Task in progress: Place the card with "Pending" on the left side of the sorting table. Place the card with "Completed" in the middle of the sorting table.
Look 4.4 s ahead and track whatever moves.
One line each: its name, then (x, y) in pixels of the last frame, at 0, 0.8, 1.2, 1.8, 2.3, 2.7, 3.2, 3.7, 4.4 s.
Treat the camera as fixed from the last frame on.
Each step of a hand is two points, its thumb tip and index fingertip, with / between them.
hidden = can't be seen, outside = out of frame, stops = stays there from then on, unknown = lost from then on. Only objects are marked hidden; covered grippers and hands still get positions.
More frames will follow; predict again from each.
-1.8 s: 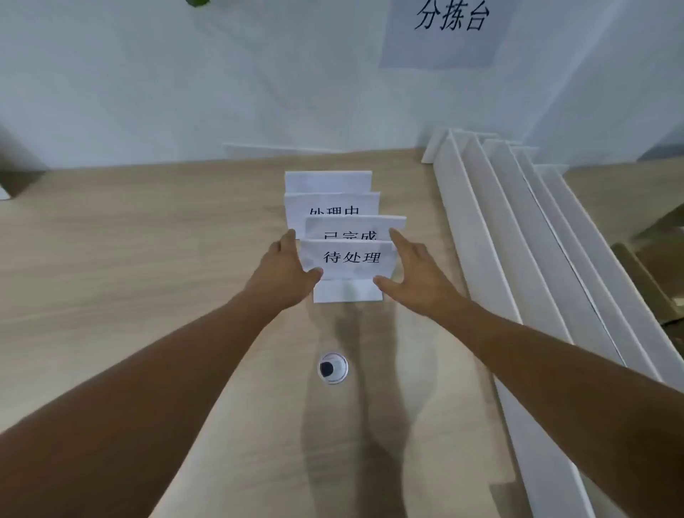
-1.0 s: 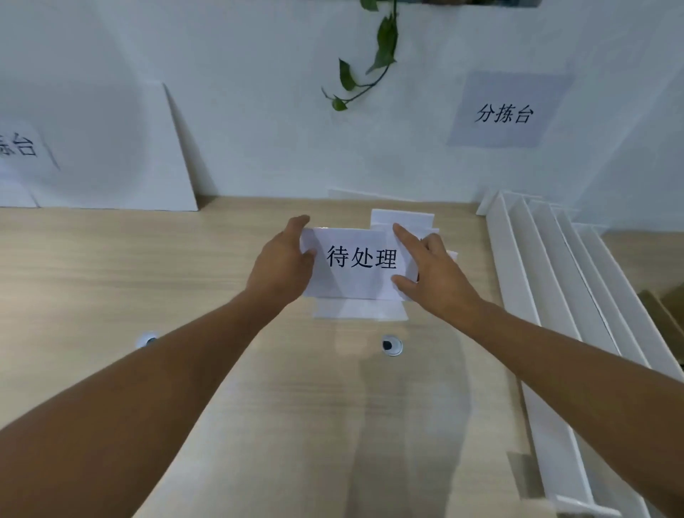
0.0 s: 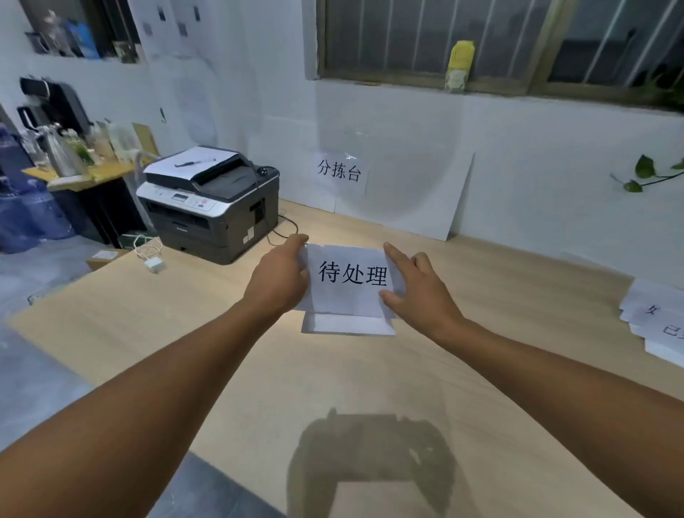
white Pending (待处理) sign card: (349, 282) (303, 241) (312, 242) (315, 253) (307, 248) stops
left hand: (300, 264)/(302, 233) (269, 221)/(274, 209) (286, 224)/(290, 216) (293, 235)/(297, 222) (328, 215)/(328, 198) (446, 264)/(446, 236) (650, 371)/(636, 332) outside outside/(675, 297)
right hand: (384, 288)/(390, 240) (316, 233)/(322, 217) (324, 232)/(330, 221) (323, 245)/(335, 234) (358, 222)/(374, 209) (478, 290)/(507, 270) outside outside outside

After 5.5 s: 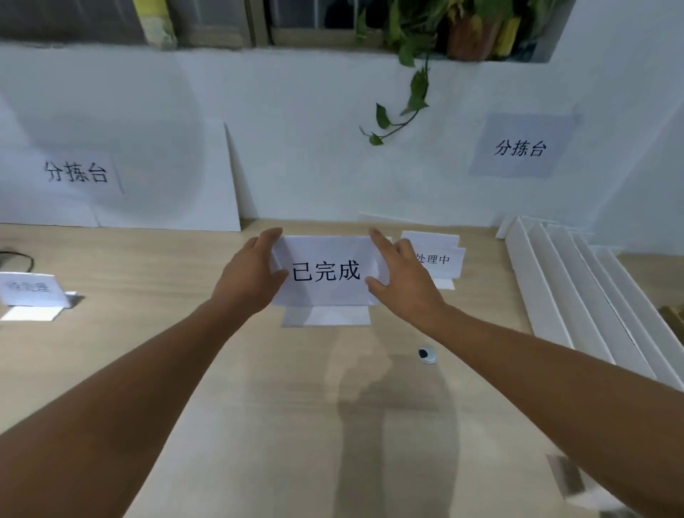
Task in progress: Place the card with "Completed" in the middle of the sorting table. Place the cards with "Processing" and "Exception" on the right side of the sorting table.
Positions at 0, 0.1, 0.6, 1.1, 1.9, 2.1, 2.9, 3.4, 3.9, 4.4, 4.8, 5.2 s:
white Completed (已完成) sign card: (326, 276) (287, 282) (30, 343) (49, 325) (150, 293) (162, 303) stops
white Processing (处理中) sign card: (438, 262) (438, 262) (438, 262) (438, 262) (438, 262) (438, 262) (438, 262) (438, 262) (430, 265) (390, 290) (315, 300) (310, 305)
left hand: (282, 270)/(274, 228) (232, 278)/(225, 231) outside outside (102, 284)/(104, 264) (120, 295)/(122, 276) (225, 272)/(224, 257) (385, 277)/(383, 260) (412, 259)/(408, 237) (362, 277)/(362, 256) (284, 293)/(284, 269) (282, 303)/(276, 274)
right hand: (368, 277)/(375, 227) (330, 285)/(336, 227) (61, 352)/(57, 271) (70, 324)/(75, 268) (159, 289)/(167, 264) (172, 297)/(178, 274) (296, 285)/(311, 248) (448, 290)/(464, 261) (446, 264)/(457, 242) (408, 286)/(414, 260) (334, 295)/(335, 274) (327, 301)/(328, 277)

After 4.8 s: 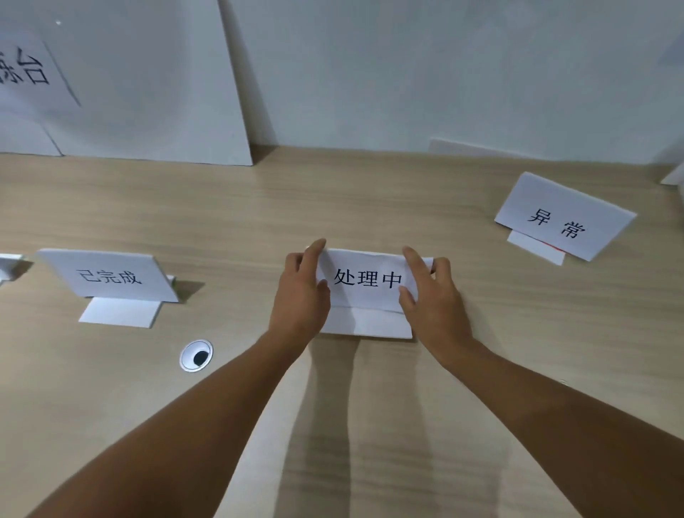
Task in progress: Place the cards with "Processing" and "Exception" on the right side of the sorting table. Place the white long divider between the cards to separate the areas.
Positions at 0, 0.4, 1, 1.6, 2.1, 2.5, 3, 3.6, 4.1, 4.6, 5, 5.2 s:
white Exception (异常) sign card: (562, 220) (562, 220) (562, 220) (584, 280) (600, 310) stops
long white divider: outside outside outside outside outside outside outside (501, 414) (475, 401) (489, 378) stops
left hand: (319, 282)/(319, 240) (316, 298)/(306, 248) (537, 228)/(513, 181) (563, 288)/(547, 240) (566, 319)/(542, 255) outside outside outside outside unknown
right hand: (406, 289)/(409, 251) (393, 300)/(397, 257) (623, 246)/(669, 197) (613, 298)/(647, 244) (676, 342)/outside outside outside outside outside unknown

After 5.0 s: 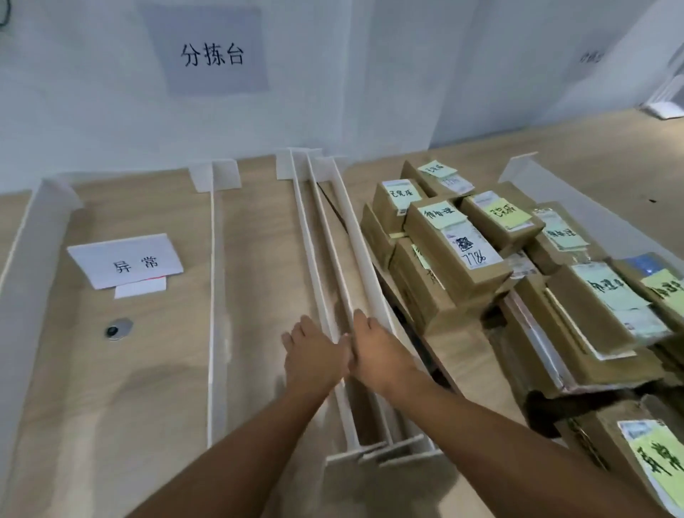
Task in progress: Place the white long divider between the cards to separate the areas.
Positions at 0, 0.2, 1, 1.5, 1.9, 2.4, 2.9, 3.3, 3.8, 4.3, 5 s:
long white divider: (320, 294) (317, 295) (147, 297) outside outside outside outside outside outside stops
long white divider: (344, 286) (345, 294) (283, 259) outside outside outside outside outside outside stops
left hand: (345, 333)/(302, 318) (330, 344)/(322, 347) (110, 407)/(119, 398) unknown
right hand: (346, 346)/(355, 323) (356, 353)/(357, 344) (301, 332)/(309, 339) outside outside outside outside outside outside unknown

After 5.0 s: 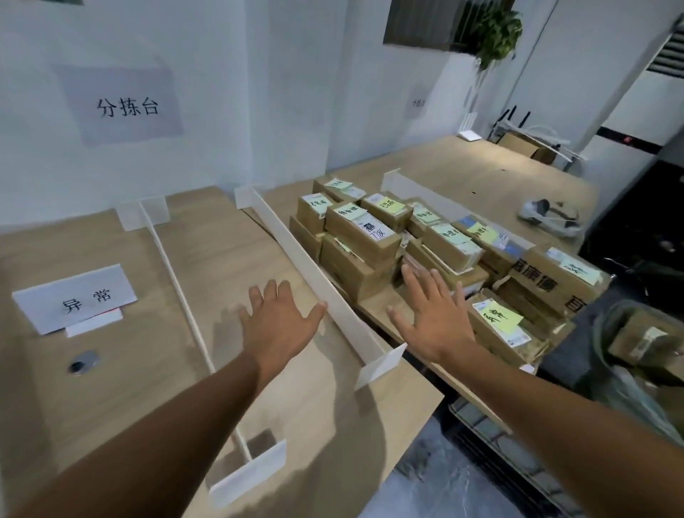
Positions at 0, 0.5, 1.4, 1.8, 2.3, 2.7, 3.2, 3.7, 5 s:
long white divider: (312, 276) (312, 276) (277, 279) (42, 403) hidden hidden hidden hidden hidden
left hand: (322, 299)/(284, 281) (351, 279)/(313, 276) (311, 308)/(303, 309) (73, 505)/(57, 499) unknown
right hand: (391, 303)/(407, 262) (375, 261)/(378, 226) (356, 252)/(344, 217) (171, 381)/(147, 304) unknown

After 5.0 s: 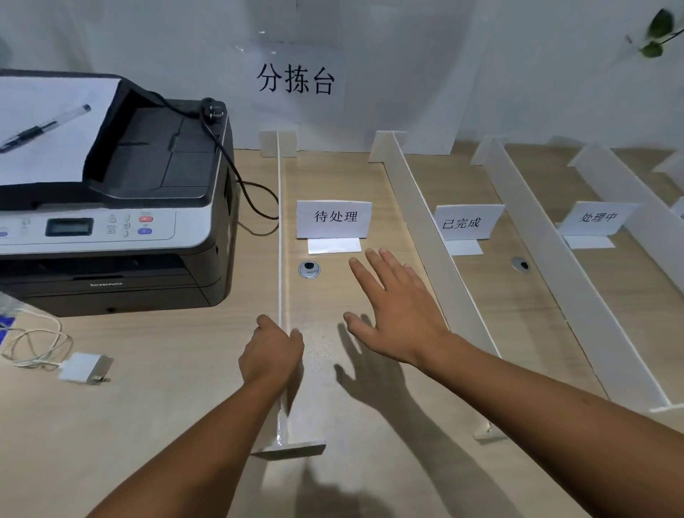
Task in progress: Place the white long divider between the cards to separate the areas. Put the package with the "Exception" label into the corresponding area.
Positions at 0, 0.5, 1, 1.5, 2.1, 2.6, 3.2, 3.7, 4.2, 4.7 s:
left hand: (290, 329)/(269, 330) (683, 317)/(602, 237) outside outside outside outside outside outside outside outside
right hand: (348, 309)/(355, 256) outside outside outside outside outside outside outside outside outside

